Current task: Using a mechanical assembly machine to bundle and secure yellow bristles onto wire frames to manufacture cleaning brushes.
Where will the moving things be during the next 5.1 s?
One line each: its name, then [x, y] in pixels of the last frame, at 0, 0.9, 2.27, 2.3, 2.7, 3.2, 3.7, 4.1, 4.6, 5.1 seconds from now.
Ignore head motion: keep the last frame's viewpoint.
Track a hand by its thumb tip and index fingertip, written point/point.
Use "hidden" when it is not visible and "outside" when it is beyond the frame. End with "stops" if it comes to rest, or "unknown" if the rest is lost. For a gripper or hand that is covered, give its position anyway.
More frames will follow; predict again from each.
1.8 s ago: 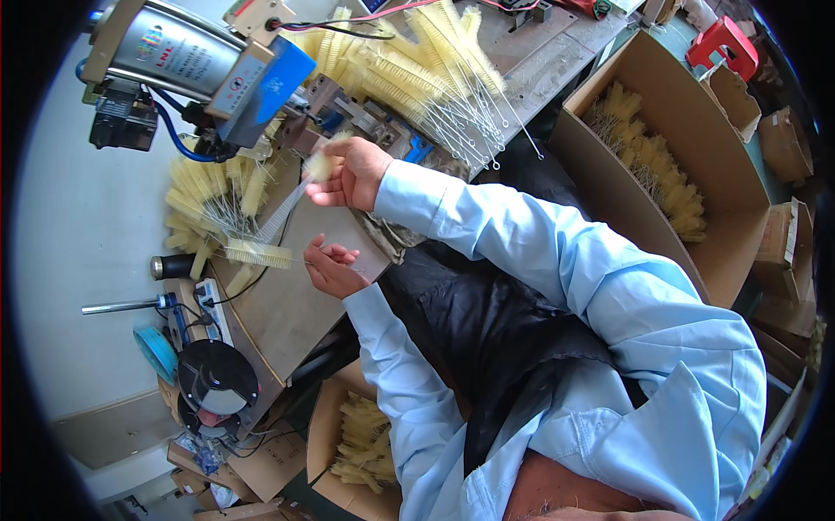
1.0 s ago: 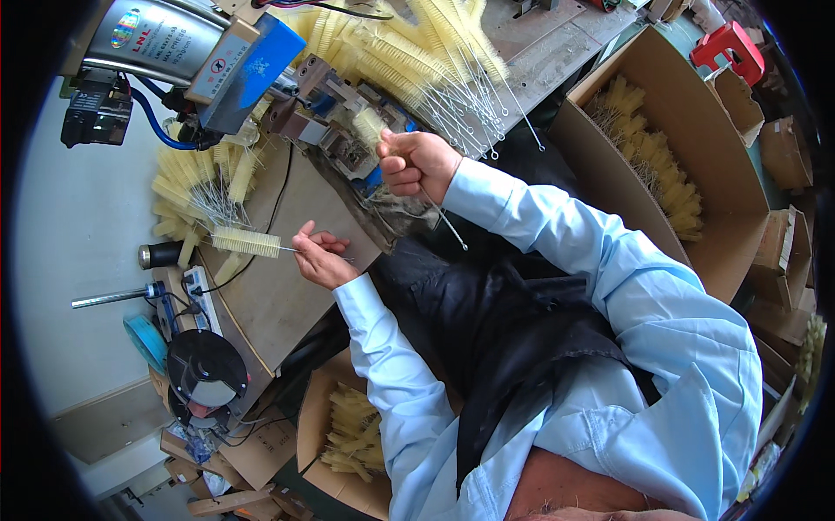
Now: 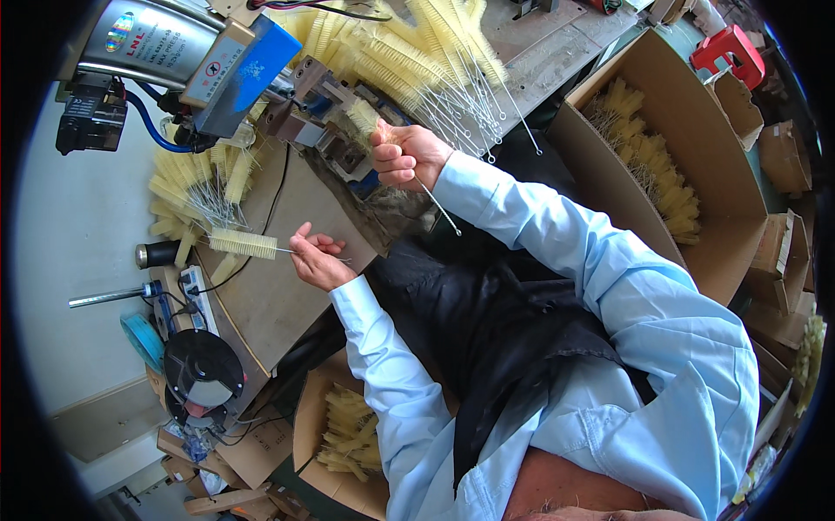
yellow bristle brush with wire handle: [367, 122] [357, 174] [375, 123] [373, 121] [370, 119] [373, 118] [388, 104] hidden hidden hidden
yellow bristle brush with wire handle: [244, 244] [256, 238] [263, 220] [263, 220] [264, 217] [264, 218] [263, 222] [308, 212] [348, 161] [314, 148]
left hand: [291, 240]/[308, 224] [300, 231]/[315, 215] [310, 229]/[317, 220] [310, 229]/[317, 220] [311, 228]/[318, 220] [304, 233]/[318, 221] [300, 235]/[317, 220] [348, 235]/[373, 220] [365, 236]/[400, 223] [297, 232]/[317, 218]
right hand: [377, 131]/[379, 138] [375, 169]/[382, 193] [385, 126]/[392, 148] [384, 125]/[390, 146] [379, 120]/[386, 140] [379, 118]/[386, 139] [398, 107]/[411, 126] [410, 53]/[428, 33] [348, 180]/[358, 197] [340, 118]/[333, 164]

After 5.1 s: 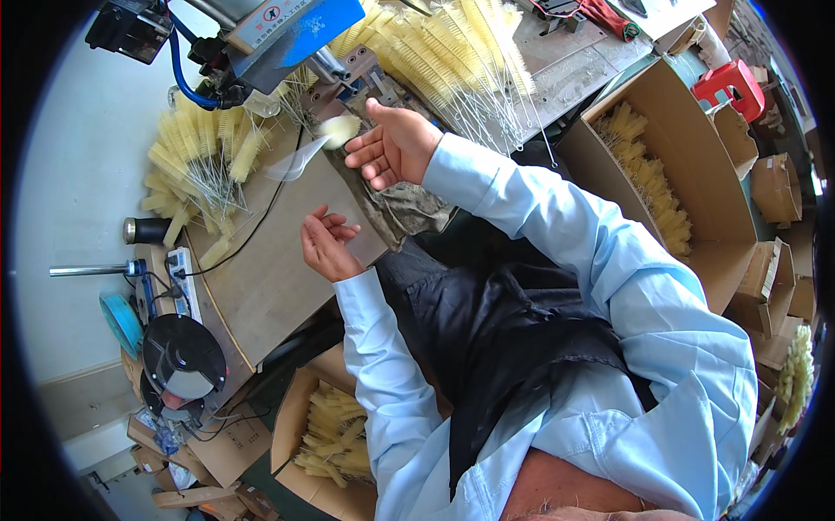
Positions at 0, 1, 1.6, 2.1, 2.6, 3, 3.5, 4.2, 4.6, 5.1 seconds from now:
yellow bristle brush with wire handle: [337, 132] [396, 127] [396, 111] [397, 107] [393, 111] [400, 112] [521, 39] hidden hidden hidden
bundle of yellow brushes: [454, 63] [454, 63] [454, 63] [454, 63] [454, 63] [454, 63] [454, 63] [427, 38] [443, 51] [491, 103]
right hand: [368, 105]/[354, 150] [408, 125]/[398, 161] [405, 109]/[398, 136] [409, 105]/[400, 130] [404, 106]/[392, 134] [420, 108]/[415, 141] [524, 28]/[527, 50] [462, 18]/[453, 43] [480, 49]/[469, 47] [535, 164]/[520, 92]

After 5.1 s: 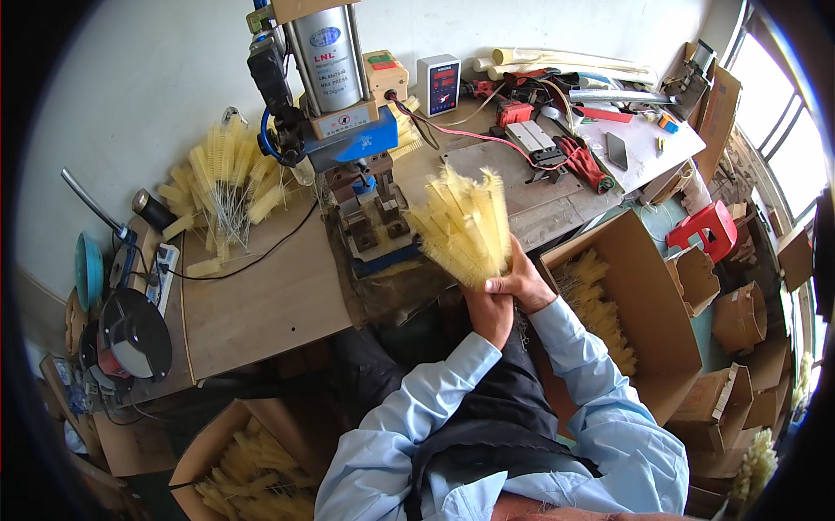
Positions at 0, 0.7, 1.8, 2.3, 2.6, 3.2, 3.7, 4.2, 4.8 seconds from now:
bundle of yellow brushes: [466, 232] [495, 266] [491, 389] [472, 397] [466, 394] [448, 388] [458, 379] [455, 378] [472, 389]
left hand: [506, 277]/[480, 256] [527, 337]/[516, 305] [462, 354]/[471, 347] [445, 313]/[459, 315] [453, 325]/[467, 313] [425, 397]/[452, 381] [458, 335]/[464, 316] [417, 334]/[434, 326] [424, 346]/[457, 341]
right hand: [485, 285]/[491, 228] [500, 327]/[506, 276] [525, 432]/[498, 399] [511, 442]/[490, 399] [505, 440]/[484, 386] [495, 437]/[473, 391] [499, 431]/[481, 386] [497, 430]/[483, 390] [500, 439]/[482, 405]

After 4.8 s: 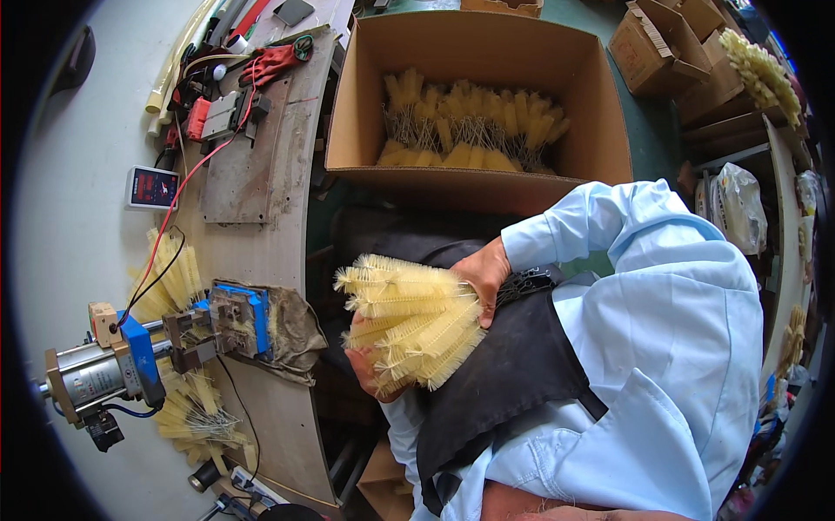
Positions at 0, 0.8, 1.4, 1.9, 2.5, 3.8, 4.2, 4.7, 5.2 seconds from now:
bundle of yellow brushes: [417, 319] [398, 242] [380, 269] [345, 276] [420, 304] [537, 178] [530, 185] [533, 178] hidden
left hand: [340, 353]/[360, 310] [404, 319]/[380, 299] [421, 285]/[429, 261] [348, 251]/[328, 239] [384, 274]/[357, 242] [350, 271]/[347, 266] [392, 290]/[383, 290] [389, 304]/[383, 299] [390, 319]/[386, 312]
right hand: [484, 328]/[441, 318] [423, 285]/[408, 271] [427, 310]/[419, 307] [361, 199]/[351, 202] [406, 327]/[374, 260] [524, 156]/[534, 159] [521, 166]/[533, 162] [524, 148]/[543, 150] [520, 111]/[523, 113]

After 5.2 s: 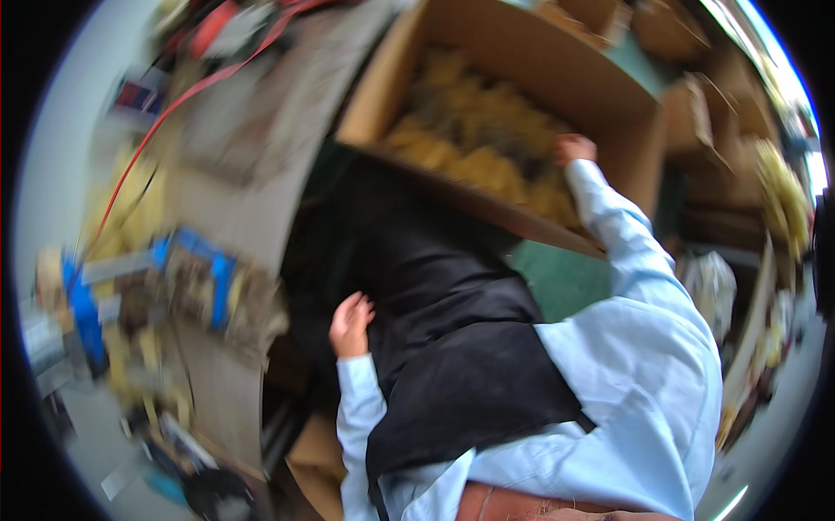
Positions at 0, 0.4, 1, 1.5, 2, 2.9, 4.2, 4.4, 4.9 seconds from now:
left hand: [362, 304]/[358, 293] [346, 336]/[343, 330] [336, 372]/[336, 371] [349, 403]/[346, 404] [347, 401]/[344, 402] [345, 390]/[343, 391] [342, 393]/[340, 394] [342, 405]/[340, 405] [285, 391]/[280, 389]
right hand: [561, 135]/[563, 137] [369, 207]/[367, 204] [353, 274]/[357, 275] [344, 280]/[349, 284] [339, 268]/[343, 273] [344, 259]/[347, 264] [354, 260]/[357, 262] [350, 262]/[353, 265] [353, 270]/[358, 272]

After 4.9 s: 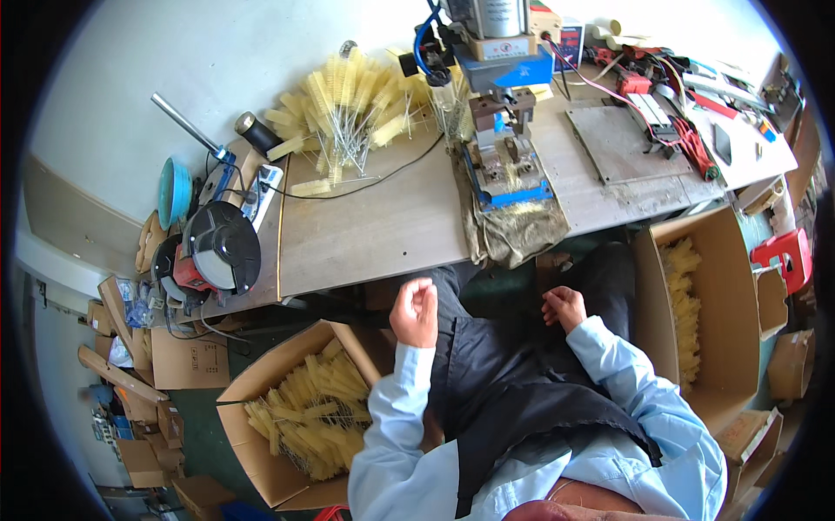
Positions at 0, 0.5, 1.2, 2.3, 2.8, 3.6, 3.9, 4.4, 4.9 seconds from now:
yellow bristle brush with wire handle: hidden hidden hidden hidden [411, 121] [390, 73] hidden hidden hidden
left hand: [433, 288]/[427, 283] [416, 137]/[414, 133] [404, 69]/[395, 62] [469, 95]/[471, 96] [414, 103]/[414, 93] [408, 88]/[400, 79] [446, 96]/[432, 100] [464, 97]/[425, 92] [486, 99]/[446, 83]
right hand: [549, 293]/[546, 297] [582, 194]/[582, 193] [571, 197]/[577, 197] stops

